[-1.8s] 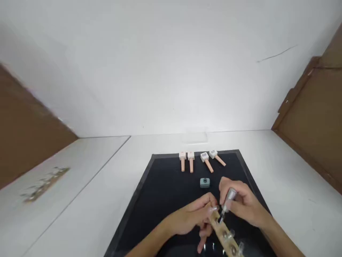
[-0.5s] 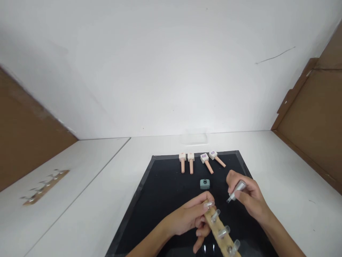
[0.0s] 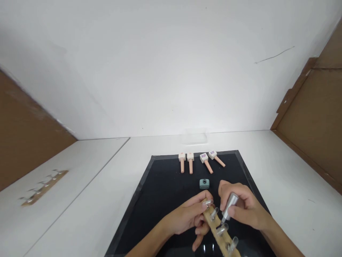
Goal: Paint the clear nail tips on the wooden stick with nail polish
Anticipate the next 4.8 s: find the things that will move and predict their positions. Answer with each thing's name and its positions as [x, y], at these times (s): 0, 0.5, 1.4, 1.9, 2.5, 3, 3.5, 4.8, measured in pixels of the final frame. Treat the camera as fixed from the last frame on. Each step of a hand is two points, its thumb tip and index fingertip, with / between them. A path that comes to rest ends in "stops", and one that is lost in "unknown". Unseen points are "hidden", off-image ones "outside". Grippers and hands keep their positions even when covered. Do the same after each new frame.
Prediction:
wooden stick with clear nail tips: [220, 231] [220, 232] [220, 232] [225, 214] [248, 237] [238, 256] [220, 248] [222, 230]
silver polish brush cap: [230, 206] [234, 204] [241, 215] [261, 165] [281, 229] [250, 197] [216, 170] [206, 178]
left hand: [208, 203]/[206, 208] [207, 204]/[205, 208] [207, 203]/[206, 207] [204, 195]/[204, 200] [223, 223]/[223, 227] [215, 226]/[219, 229] [197, 217]/[202, 223] [196, 216]/[205, 216]
right hand: [228, 212]/[224, 216] [232, 207]/[228, 215] [239, 224]/[233, 228] [260, 169]/[255, 162] [279, 256]/[279, 237] [258, 206]/[245, 201] [210, 173]/[207, 183] outside/[244, 216]

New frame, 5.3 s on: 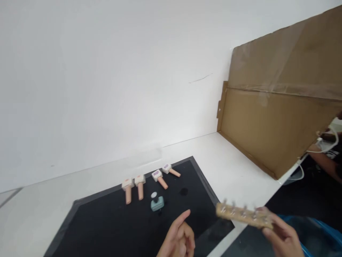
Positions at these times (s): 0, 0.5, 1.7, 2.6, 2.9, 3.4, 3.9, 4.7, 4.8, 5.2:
wooden stick with clear nail tips: [244, 216] [314, 190] hidden hidden hidden hidden hidden hidden hidden hidden
wooden stick with clear nail tips: hidden hidden hidden hidden hidden [124, 231] [177, 226] stops
silver polish brush cap: [154, 196] [154, 196] [154, 196] [154, 196] [154, 196] [154, 196] [154, 196] [150, 195] [150, 193] [145, 185]
teal nail polish bottle: [157, 204] [157, 204] [157, 204] [157, 204] [157, 204] [157, 204] [157, 204] [153, 202] [151, 199] [145, 189]
right hand: [260, 226]/[259, 215] [318, 196]/[320, 196] [213, 195]/[212, 191] [144, 194]/[149, 195] [144, 191]/[148, 193] [151, 183]/[155, 186] [165, 172]/[166, 177] [160, 186]/[161, 190] [164, 180]/[163, 186] [167, 184]/[167, 189]

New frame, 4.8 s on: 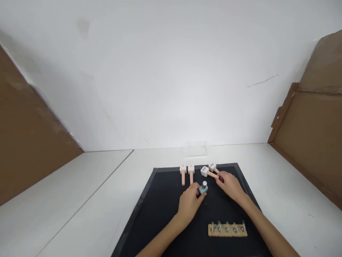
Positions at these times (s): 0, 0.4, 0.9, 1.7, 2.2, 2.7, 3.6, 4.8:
silver polish brush cap: [204, 184] [201, 175] [195, 170] stops
teal nail polish bottle: [203, 190] [200, 179] [195, 177] stops
white polish bottle with purple label: [205, 171] [208, 174] [220, 186] [207, 171] stops
white polish bottle with purple label: [213, 167] [213, 167] [213, 167] [213, 167] [213, 167] [200, 192] [196, 195] [192, 192]
long pink polish brush cap: [217, 171] [217, 171] [217, 171] [217, 171] [220, 170] [214, 187] [213, 193] [221, 187]
left hand: [202, 192]/[201, 194] [200, 181]/[198, 180] [197, 191]/[197, 186] [199, 197]/[199, 186] [199, 197]/[200, 186] [197, 194]/[201, 188] [192, 190]/[195, 194] [186, 185]/[193, 192]
right hand: [218, 178]/[217, 183] [221, 183]/[221, 187] [221, 171]/[221, 180] [216, 180]/[216, 185] [223, 172]/[222, 176] [217, 184]/[212, 189] [210, 192]/[206, 191] [215, 189]/[211, 190]

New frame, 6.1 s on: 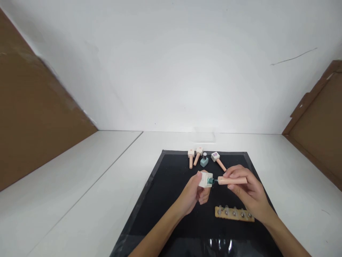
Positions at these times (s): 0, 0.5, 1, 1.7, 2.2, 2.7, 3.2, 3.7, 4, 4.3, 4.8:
white polish bottle with purple label: [206, 180] [207, 179] [205, 180] [209, 184] [209, 184] [208, 181] [205, 181] [205, 182] [207, 186] [203, 181] [197, 179]
long pink polish brush cap: [232, 181] [233, 177] [234, 176] [230, 180] [230, 182] [228, 181] [228, 179] [224, 183] [227, 184] [227, 177] [237, 174]
left hand: [202, 170]/[208, 183] [202, 169]/[209, 182] [203, 176]/[208, 181] [210, 179]/[208, 186] [210, 179]/[208, 185] [210, 177]/[208, 184] [210, 182]/[204, 183] [211, 182]/[203, 185] [213, 189]/[204, 189] [206, 184]/[202, 182] [195, 181]/[199, 178]
right hand: [231, 184]/[229, 180] [232, 180]/[232, 176] [234, 179]/[238, 176] [230, 181]/[230, 181] [230, 183]/[228, 186] [228, 182]/[226, 183] [227, 180]/[229, 181] [229, 184]/[228, 194] [226, 184]/[230, 185] [226, 176]/[229, 176] [238, 175]/[239, 172]

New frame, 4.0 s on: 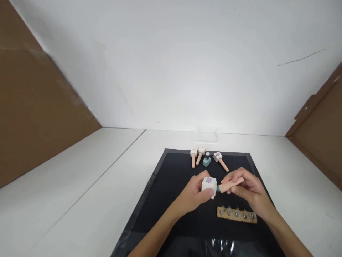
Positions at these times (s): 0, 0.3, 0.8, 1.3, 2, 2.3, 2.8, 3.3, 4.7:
wooden stick with clear nail tips: [237, 215] [237, 215] [237, 215] [237, 215] [237, 215] [237, 215] [237, 215] [240, 225] [205, 223]
white polish bottle with purple label: [209, 186] [206, 181] [200, 179] [199, 179] [211, 185] [213, 191] stops
long pink polish brush cap: [231, 185] [230, 178] [240, 176] [240, 179] [244, 175] [244, 170] [254, 165] [256, 166] [224, 179]
left hand: [216, 190]/[207, 189] [209, 184]/[205, 182] [199, 181]/[202, 178] [197, 180]/[203, 180] [216, 191]/[212, 186] [215, 199]/[215, 192] [215, 223]/[218, 211] [218, 224]/[222, 219] [224, 189]/[223, 209]
right hand: [230, 185]/[234, 186] [230, 177]/[232, 177] [242, 177]/[243, 174] [241, 182]/[245, 182] [243, 179]/[252, 180] [244, 173]/[250, 172] [255, 165]/[255, 162] [259, 163]/[256, 165] [225, 205]/[218, 180]

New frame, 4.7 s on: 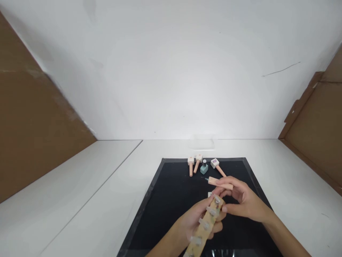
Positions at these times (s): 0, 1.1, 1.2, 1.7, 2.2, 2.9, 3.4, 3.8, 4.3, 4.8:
wooden stick with clear nail tips: [204, 227] [211, 184] [210, 184] [208, 184] [223, 198] [229, 207] [227, 205] [227, 204] [229, 206] [226, 201]
long pink polish brush cap: [220, 183] [238, 168] [237, 169] [235, 171] [254, 164] [234, 193] [240, 194] [235, 196] [237, 190] [239, 188]
left hand: [221, 193]/[222, 213] [196, 187]/[196, 185] [193, 188]/[195, 188] [188, 183]/[192, 186] [202, 191]/[206, 197] [216, 205]/[219, 211] [215, 206]/[217, 214] [216, 206]/[219, 214] [216, 207]/[219, 215] [215, 205]/[216, 213]
right hand: [223, 209]/[215, 184] [232, 183]/[236, 168] [231, 185]/[235, 169] [228, 188]/[233, 171] [257, 164]/[250, 166] [234, 194]/[228, 196] [239, 198]/[232, 196] [229, 197]/[229, 202] [233, 188]/[233, 192] [241, 177]/[239, 187]

